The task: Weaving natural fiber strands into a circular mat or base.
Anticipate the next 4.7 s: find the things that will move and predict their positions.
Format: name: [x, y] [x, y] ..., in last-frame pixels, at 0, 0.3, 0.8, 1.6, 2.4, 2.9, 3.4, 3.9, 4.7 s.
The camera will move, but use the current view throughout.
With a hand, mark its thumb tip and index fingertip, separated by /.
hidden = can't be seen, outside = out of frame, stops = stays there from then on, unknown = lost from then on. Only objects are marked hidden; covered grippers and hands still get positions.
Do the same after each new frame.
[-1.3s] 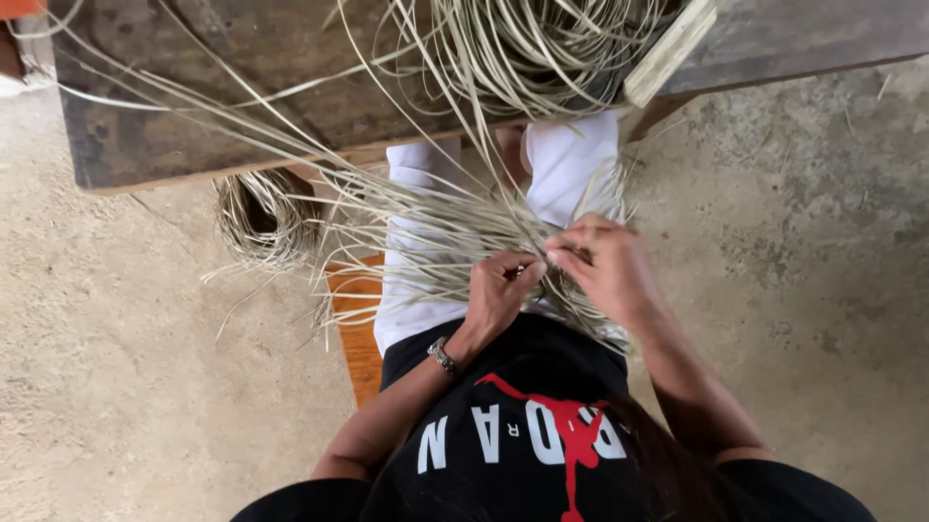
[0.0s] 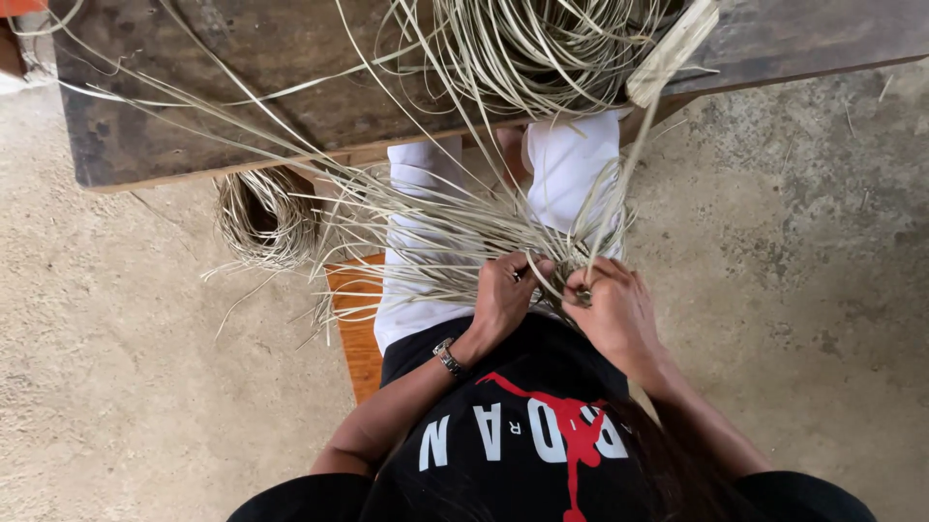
left hand: [549, 264]/[546, 271] [557, 271]/[558, 273] [551, 265]/[554, 271] [568, 264]/[546, 284] [561, 266]/[556, 274] [559, 272]/[559, 279] [565, 270]/[561, 273] [561, 265]/[555, 272] [571, 267]/[559, 273]
right hand: [566, 294]/[571, 288] [564, 263]/[563, 271] [555, 268]/[566, 262] [574, 301]/[575, 293] [574, 297]/[581, 305] [586, 300]/[590, 294] [579, 277]/[588, 270] [571, 277]/[581, 284] [565, 304]/[580, 299]

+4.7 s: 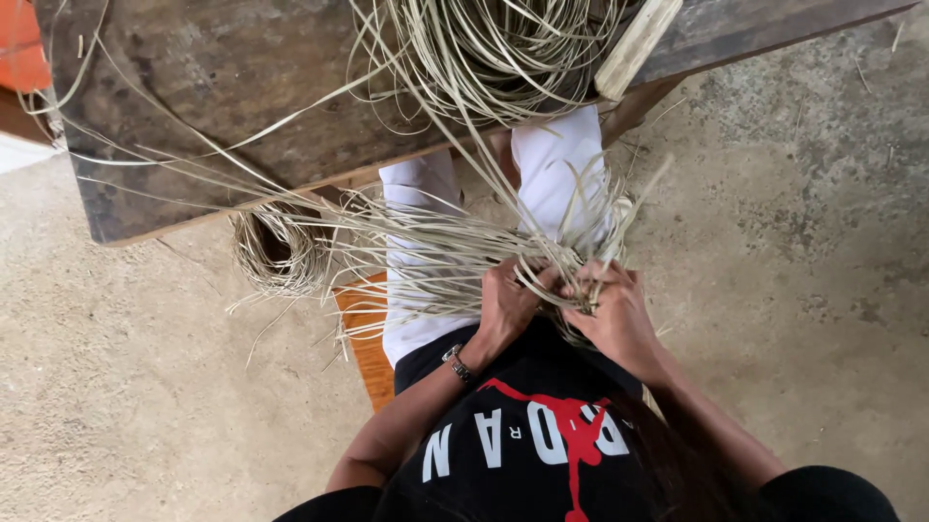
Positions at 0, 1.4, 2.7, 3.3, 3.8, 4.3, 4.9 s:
partly woven bundle of pale fiber strands: [523, 267] [526, 270] [525, 259] [529, 262] [529, 263] [547, 268] [555, 264]
left hand: [558, 270]/[548, 276] [556, 269]/[554, 283] [551, 253]/[552, 258] [552, 267]/[549, 271] [566, 259]/[551, 267] [571, 257]/[530, 270] [537, 200]/[531, 212]
right hand: [558, 307]/[572, 301] [570, 280]/[590, 317] [556, 254]/[580, 254] [677, 271]/[693, 252] [778, 275]/[899, 324] [579, 378]/[620, 382] [572, 326]/[578, 320]

